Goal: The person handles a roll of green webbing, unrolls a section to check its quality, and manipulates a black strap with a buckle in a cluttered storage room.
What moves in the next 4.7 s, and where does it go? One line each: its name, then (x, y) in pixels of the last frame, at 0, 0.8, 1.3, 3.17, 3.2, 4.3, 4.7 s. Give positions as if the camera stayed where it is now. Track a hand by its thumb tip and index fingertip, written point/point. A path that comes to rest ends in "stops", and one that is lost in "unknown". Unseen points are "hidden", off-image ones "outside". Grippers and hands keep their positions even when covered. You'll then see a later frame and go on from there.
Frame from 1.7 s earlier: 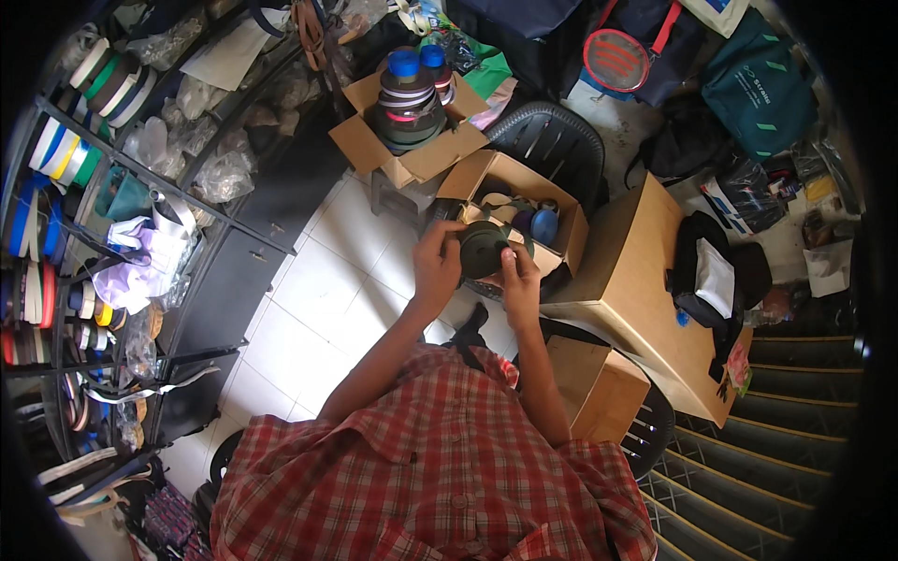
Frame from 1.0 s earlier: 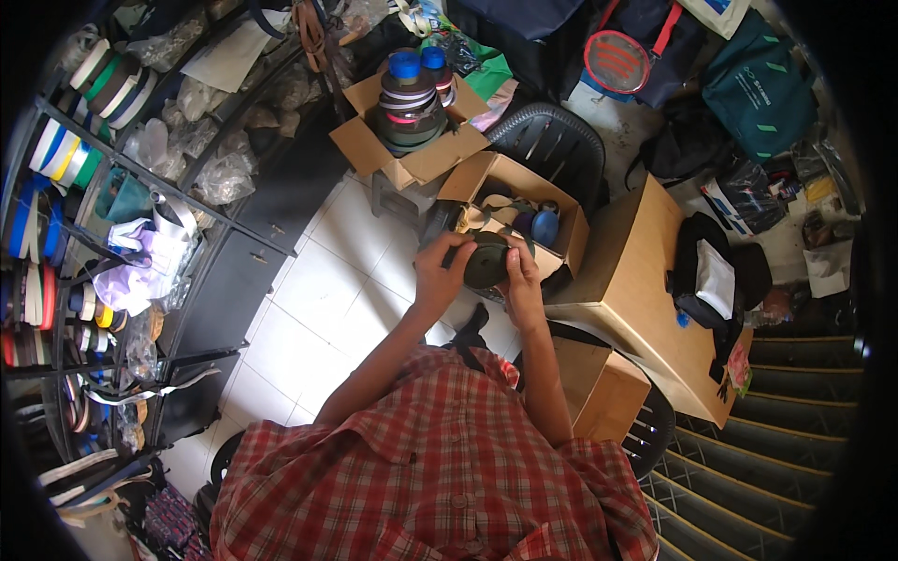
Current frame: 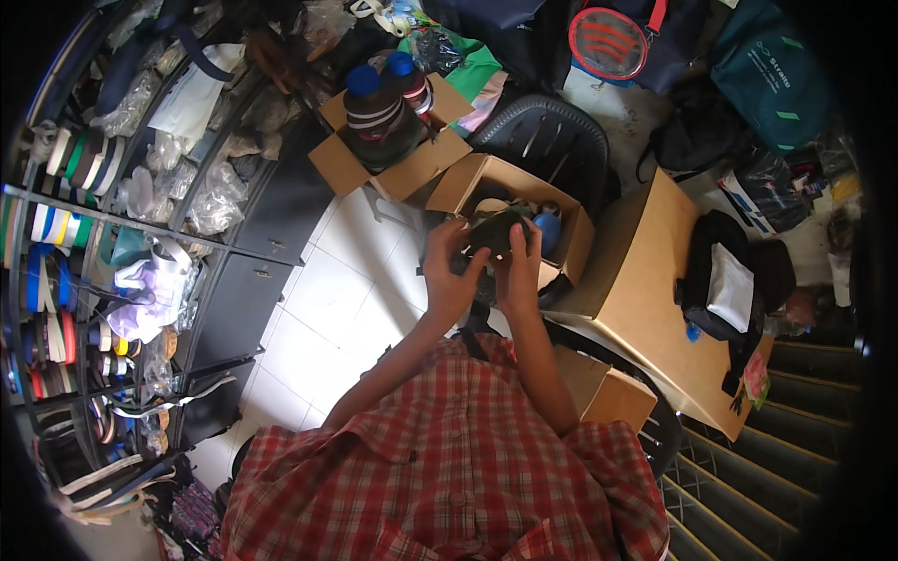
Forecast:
roll of dark green webbing: (495, 237) (661, 98) (650, 92) (424, 127) (412, 126) (243, 220) (228, 234)
left hand: (485, 248)/(471, 227) (493, 204)/(504, 183) (518, 221)/(518, 187) (427, 91)/(421, 77) (409, 91)/(403, 79) (216, 200)/(211, 192) (226, 222)/(219, 200)
right hand: (515, 227)/(518, 217) (660, 81)/(660, 81) (656, 72)/(644, 71) (444, 122)/(448, 82) (433, 123)/(440, 84) (255, 239)/(261, 186) (271, 229)/(272, 205)

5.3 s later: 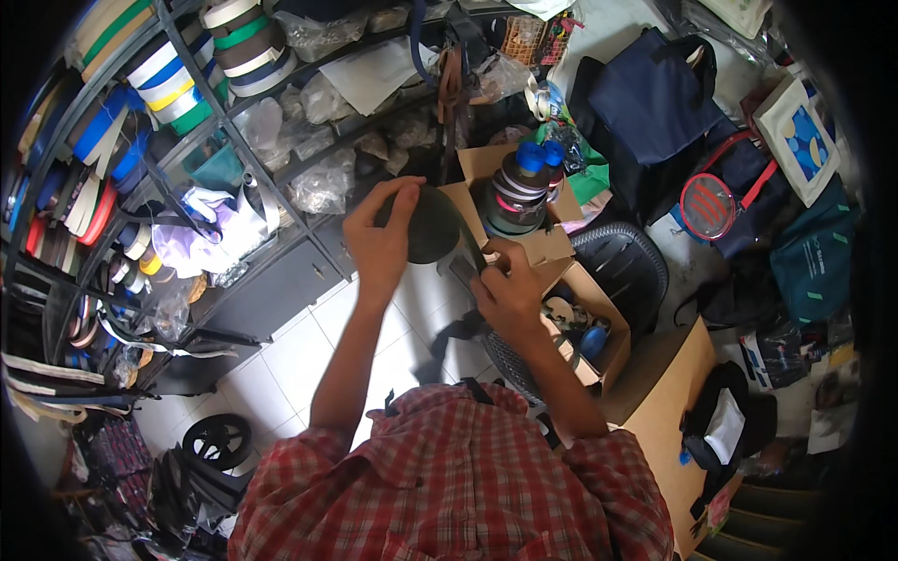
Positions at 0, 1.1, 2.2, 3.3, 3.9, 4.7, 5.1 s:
roll of dark green webbing: (422, 224) (454, 249) (476, 244) (504, 210) (405, 123) (595, 268) (599, 282)
left hand: (420, 190)/(425, 186) (463, 209)/(464, 222) (478, 217)/(480, 208) (514, 169)/(500, 174) (394, 62)/(405, 82) (629, 237)/(612, 232) (619, 259)/(609, 253)
right hand: (476, 283)/(487, 286) (477, 281)/(488, 270) (489, 290)/(508, 268) (607, 319)/(606, 309) (606, 369)/(606, 366) (621, 254)/(614, 234) (629, 284)/(629, 276)

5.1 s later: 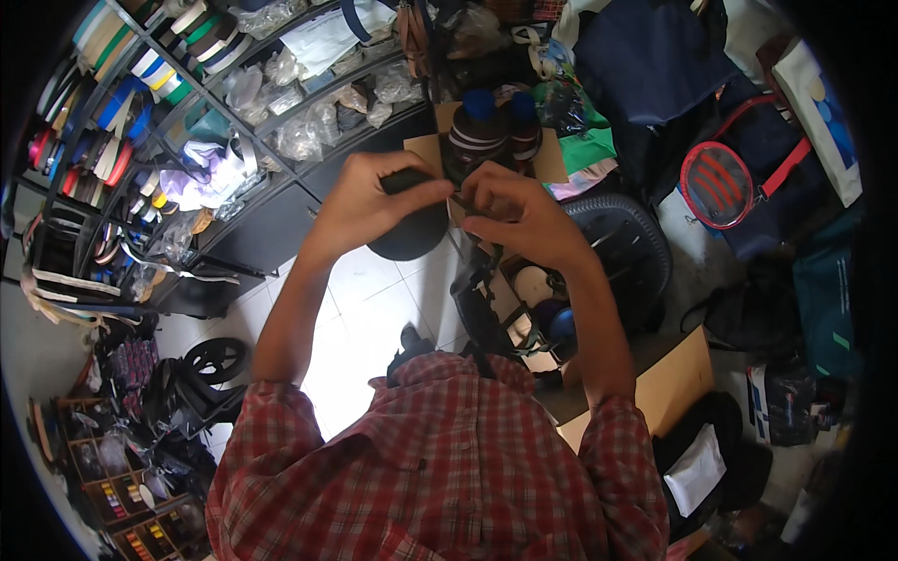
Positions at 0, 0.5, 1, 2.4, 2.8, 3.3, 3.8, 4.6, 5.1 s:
roll of dark green webbing: (408, 216) (370, 155) (406, 167) (445, 225) (445, 257) (461, 225) (447, 223) (458, 258) (472, 254)
left hand: (441, 190)/(437, 185) (377, 104)/(381, 119) (376, 123)/(400, 131) (426, 204)/(427, 200) (466, 245)/(470, 227) (446, 190)/(460, 195) (429, 192)/(438, 194) (458, 218)/(478, 221) (477, 217)/(476, 216)
right hand: (465, 225)/(473, 216) (446, 264)/(465, 265) (442, 277)/(453, 290) (450, 271)/(468, 273) (461, 293)/(482, 287) (463, 265)/(494, 272) (471, 260)/(489, 285) (463, 294)/(505, 308) (473, 285)/(517, 291)

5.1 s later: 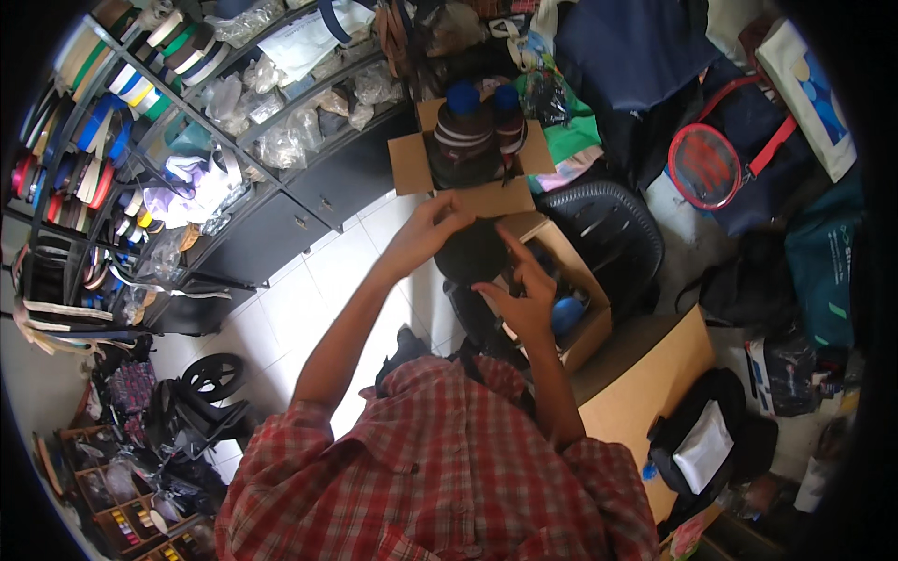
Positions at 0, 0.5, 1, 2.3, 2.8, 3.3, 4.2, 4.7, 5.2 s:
roll of dark green webbing: (471, 252) (437, 214) (296, 282) (201, 345) (203, 348) (203, 358) (185, 352) (204, 340) (190, 334)
left hand: (474, 214)/(472, 213) (404, 182)/(425, 187) (296, 239)/(302, 248) (176, 325)/(190, 321) unknown
right hand: (475, 284)/(519, 286) (446, 249)/(481, 233) (329, 278)/(345, 278) (219, 367)/(210, 339) (220, 372)/(215, 341) (221, 379)/(214, 351) (221, 355)/(220, 352) (222, 369)/(222, 347) (225, 359)/(226, 341)

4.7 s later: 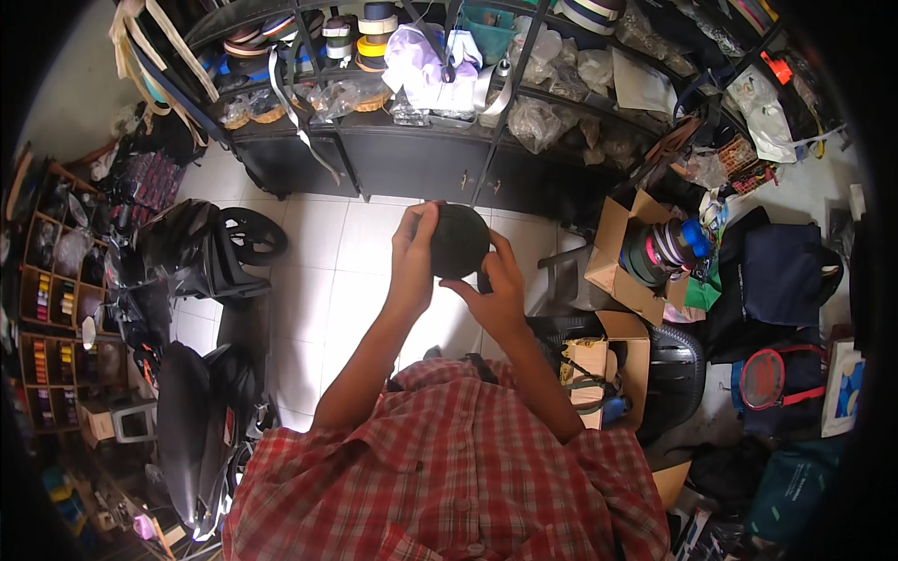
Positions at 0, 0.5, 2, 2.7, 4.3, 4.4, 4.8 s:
roll of dark green webbing: (453, 241) (448, 222) (478, 229) (532, 238) (215, 199) (220, 196) (216, 190)
left hand: (428, 205)/(442, 211) (465, 199)/(460, 204) (484, 182)/(480, 188) (570, 225)/(568, 212) (175, 185)/(200, 181) (179, 184)/(204, 181) (220, 153)/(225, 162)
right hand: (441, 286)/(474, 267) (458, 279)/(491, 268) (479, 273)/(508, 248) (597, 300)/(608, 292) (236, 229)/(242, 182) (240, 227)/(246, 180) (244, 203)/(245, 171)

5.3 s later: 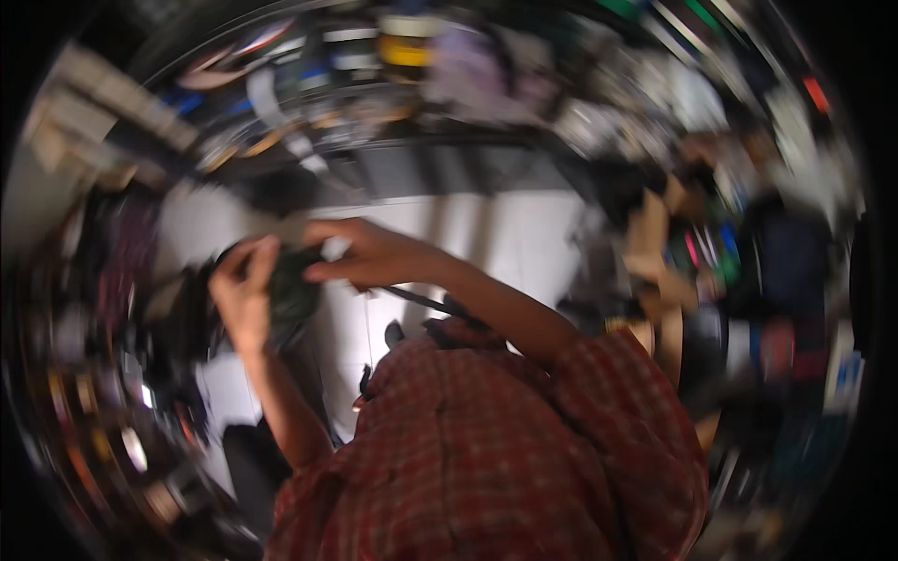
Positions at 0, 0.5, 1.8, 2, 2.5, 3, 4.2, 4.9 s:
roll of dark green webbing: (285, 292) (235, 316) (557, 341) (597, 362) (588, 305) (579, 257) (591, 280) (618, 266)
left hand: (267, 240)/(269, 241) (207, 275)/(231, 277) (593, 328)/(586, 315) (626, 371)/(626, 353) (617, 312)/(614, 296) (603, 217)/(594, 227) (621, 278)/(621, 274) (659, 253)/(652, 246)
right hand: (310, 278)/(315, 258) (232, 319)/(247, 300) (564, 415)/(570, 410) (585, 414)/(596, 403) (594, 368)/(596, 373) (544, 283)/(559, 314) (555, 307)/(596, 318) (572, 304)/(617, 322)

